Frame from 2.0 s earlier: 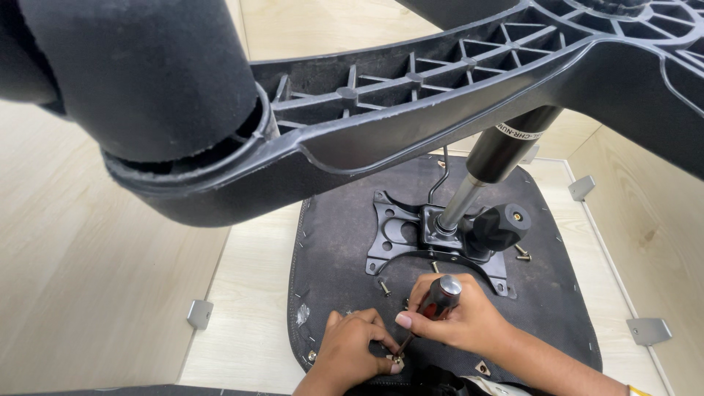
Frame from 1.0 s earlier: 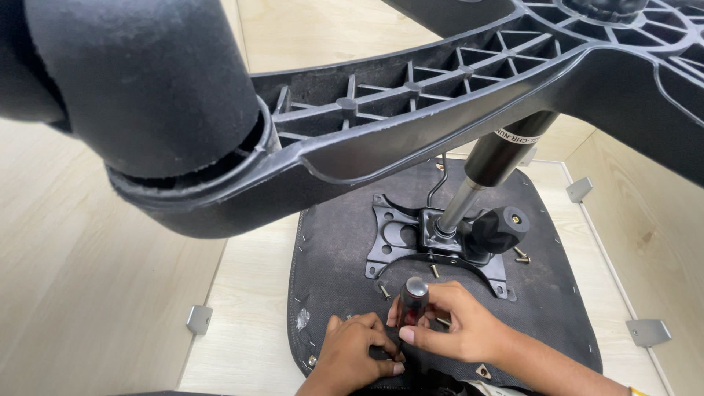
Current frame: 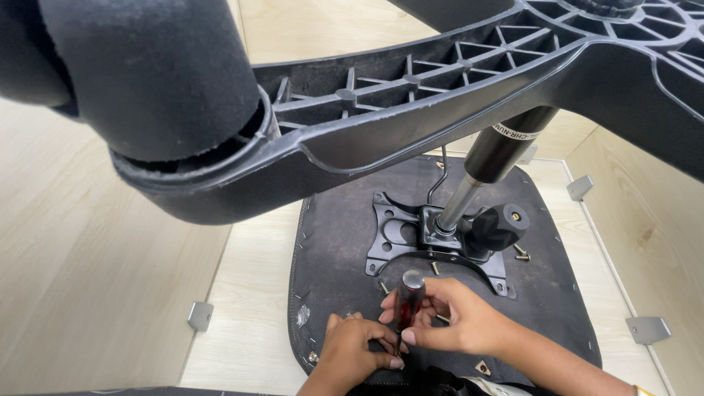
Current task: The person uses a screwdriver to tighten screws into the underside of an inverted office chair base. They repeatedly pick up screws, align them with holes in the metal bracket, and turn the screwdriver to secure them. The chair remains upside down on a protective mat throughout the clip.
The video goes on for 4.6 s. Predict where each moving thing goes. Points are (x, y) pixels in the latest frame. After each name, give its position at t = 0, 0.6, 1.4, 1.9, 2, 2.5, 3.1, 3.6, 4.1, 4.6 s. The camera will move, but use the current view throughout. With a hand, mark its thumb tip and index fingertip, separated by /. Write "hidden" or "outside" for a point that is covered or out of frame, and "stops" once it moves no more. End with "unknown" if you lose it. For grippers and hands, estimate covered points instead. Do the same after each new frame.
right hand: (407, 337)/(388, 308) (396, 334)/(396, 297) (404, 334)/(393, 295) (406, 331)/(387, 286) (404, 335)/(397, 295) (409, 329)/(392, 287) (407, 332)/(387, 289) (399, 342)/(402, 316) (404, 339)/(398, 303) (412, 319)/(386, 279)

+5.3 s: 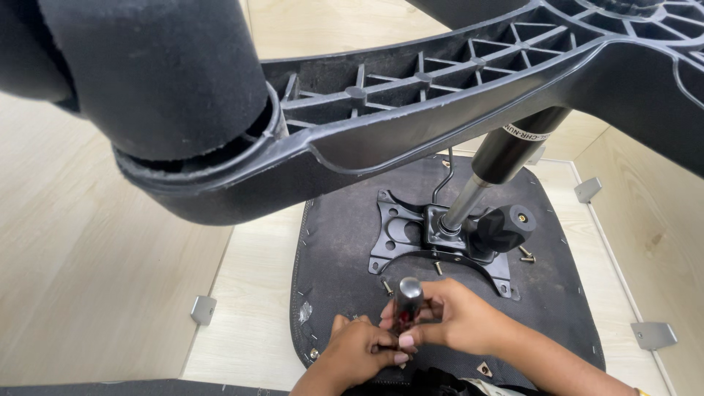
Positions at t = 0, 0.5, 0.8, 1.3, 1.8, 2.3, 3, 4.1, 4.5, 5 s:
red and black screwdriver: (406, 312) (410, 309) (414, 318) (417, 303) (414, 309) (415, 298) (412, 304) (412, 309) (414, 301) (424, 295)
left hand: (407, 362)/(400, 356) (406, 359)/(405, 353) (407, 365)/(402, 352) (409, 372)/(407, 356) (408, 368)/(408, 359) (414, 364)/(404, 361) (411, 357)/(406, 358) (414, 361)/(401, 354) (417, 356)/(414, 341) (425, 335)/(420, 315)
right hand: (404, 342)/(390, 318) (407, 339)/(391, 312) (406, 351)/(399, 323) (418, 331)/(394, 285) (405, 339)/(392, 295) (401, 325)/(405, 284) (408, 329)/(403, 282) (403, 342)/(389, 296) (410, 329)/(399, 290) (410, 316)/(409, 271)

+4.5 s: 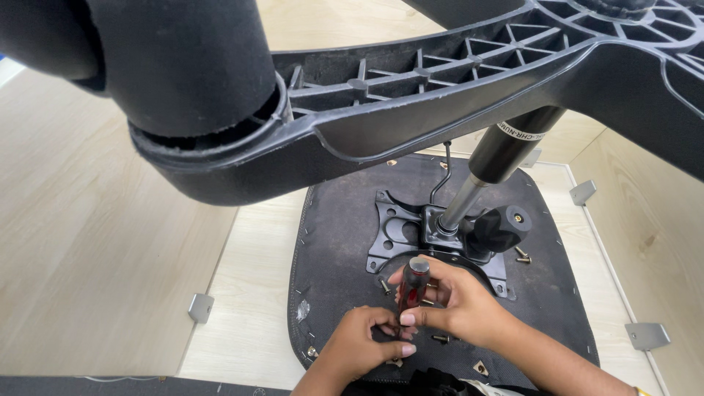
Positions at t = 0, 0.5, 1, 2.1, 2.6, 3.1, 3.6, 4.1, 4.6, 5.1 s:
left hand: (413, 350)/(410, 335) (421, 328)/(416, 309) (424, 323)/(415, 308) (427, 322)/(422, 297) (426, 317)/(422, 295) (425, 316)/(421, 289) (426, 307)/(424, 291) (422, 304)/(422, 281) (427, 312)/(416, 284) (426, 308)/(420, 283)
right hand: (406, 322)/(396, 283) (406, 309)/(406, 265) (407, 303)/(416, 265) (419, 296)/(417, 249) (427, 289)/(419, 250) (437, 285)/(423, 249) (435, 287)/(421, 246) (426, 284)/(424, 246) (415, 285)/(416, 249) (416, 285)/(410, 243)

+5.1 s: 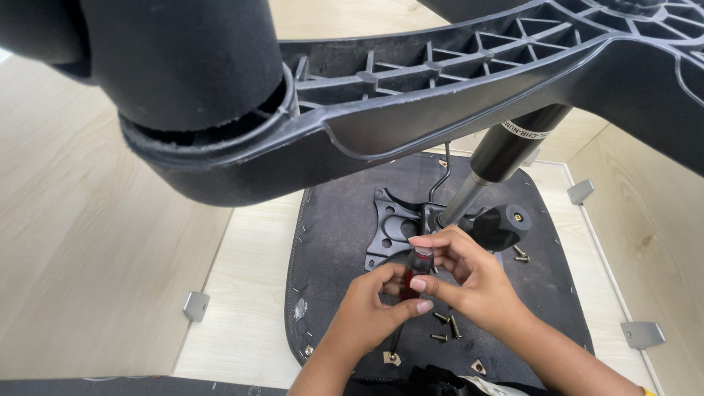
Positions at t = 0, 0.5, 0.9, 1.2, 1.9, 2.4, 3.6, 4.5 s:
red and black screwdriver: (414, 282) (416, 283) (412, 281) (414, 279) (416, 282) (421, 283) (422, 288) (420, 296)
left hand: (427, 307)/(421, 281) (422, 305)/(418, 275) (421, 304)/(416, 280) (426, 300)/(421, 273) (431, 303)/(425, 274) (422, 323)/(411, 289) (396, 368)/(386, 344) (396, 367)/(392, 346)
right hand: (417, 284)/(411, 241) (422, 279)/(419, 245) (425, 279)/(418, 244) (418, 278)/(421, 243) (418, 284)/(416, 245) (419, 287)/(417, 246) (420, 296)/(418, 256) (419, 308)/(412, 266)

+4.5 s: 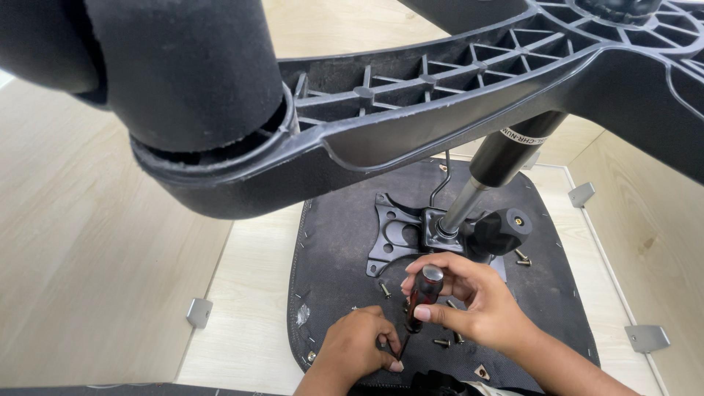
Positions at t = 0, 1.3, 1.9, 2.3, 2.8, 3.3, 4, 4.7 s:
red and black screwdriver: (420, 303) (417, 306) (415, 309) (419, 294) (418, 285) (418, 290) (416, 288) (412, 286)
left hand: (397, 374)/(393, 353) (401, 366)/(398, 350) (399, 366)/(400, 351) (420, 335)/(415, 313) (430, 295)/(413, 268) (429, 309)/(415, 281) (427, 303)/(419, 266) (420, 309)/(414, 281)
right hand: (419, 315)/(412, 273) (418, 318)/(411, 275) (414, 323)/(405, 281) (406, 307)/(423, 249) (435, 264)/(421, 245) (426, 274)/(422, 250) (432, 279)/(423, 254) (424, 283)/(420, 252)

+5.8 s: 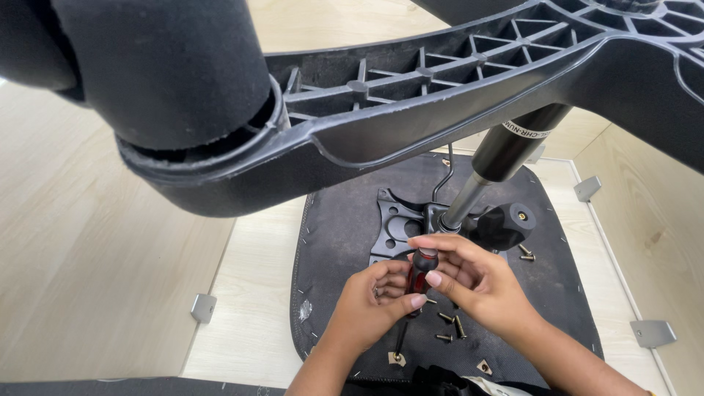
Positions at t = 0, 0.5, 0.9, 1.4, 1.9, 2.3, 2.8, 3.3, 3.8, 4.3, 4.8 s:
left hand: (424, 299)/(418, 268) (421, 295)/(410, 255) (425, 298)/(420, 269) (424, 301)/(418, 275) (425, 301)/(421, 272) (431, 303)/(423, 271) (432, 306)/(425, 270) (434, 307)/(422, 274) (435, 304)/(430, 270) (434, 303)/(423, 265) (430, 297)/(418, 261)
right hand: (433, 281)/(421, 247) (431, 279)/(425, 244) (430, 278)/(420, 243) (428, 273)/(416, 242) (430, 272)/(425, 243) (419, 280)/(418, 244) (414, 285)/(423, 248) (417, 284)/(414, 243) (414, 285)/(411, 244) (420, 281)/(413, 237) (426, 275)/(415, 237)

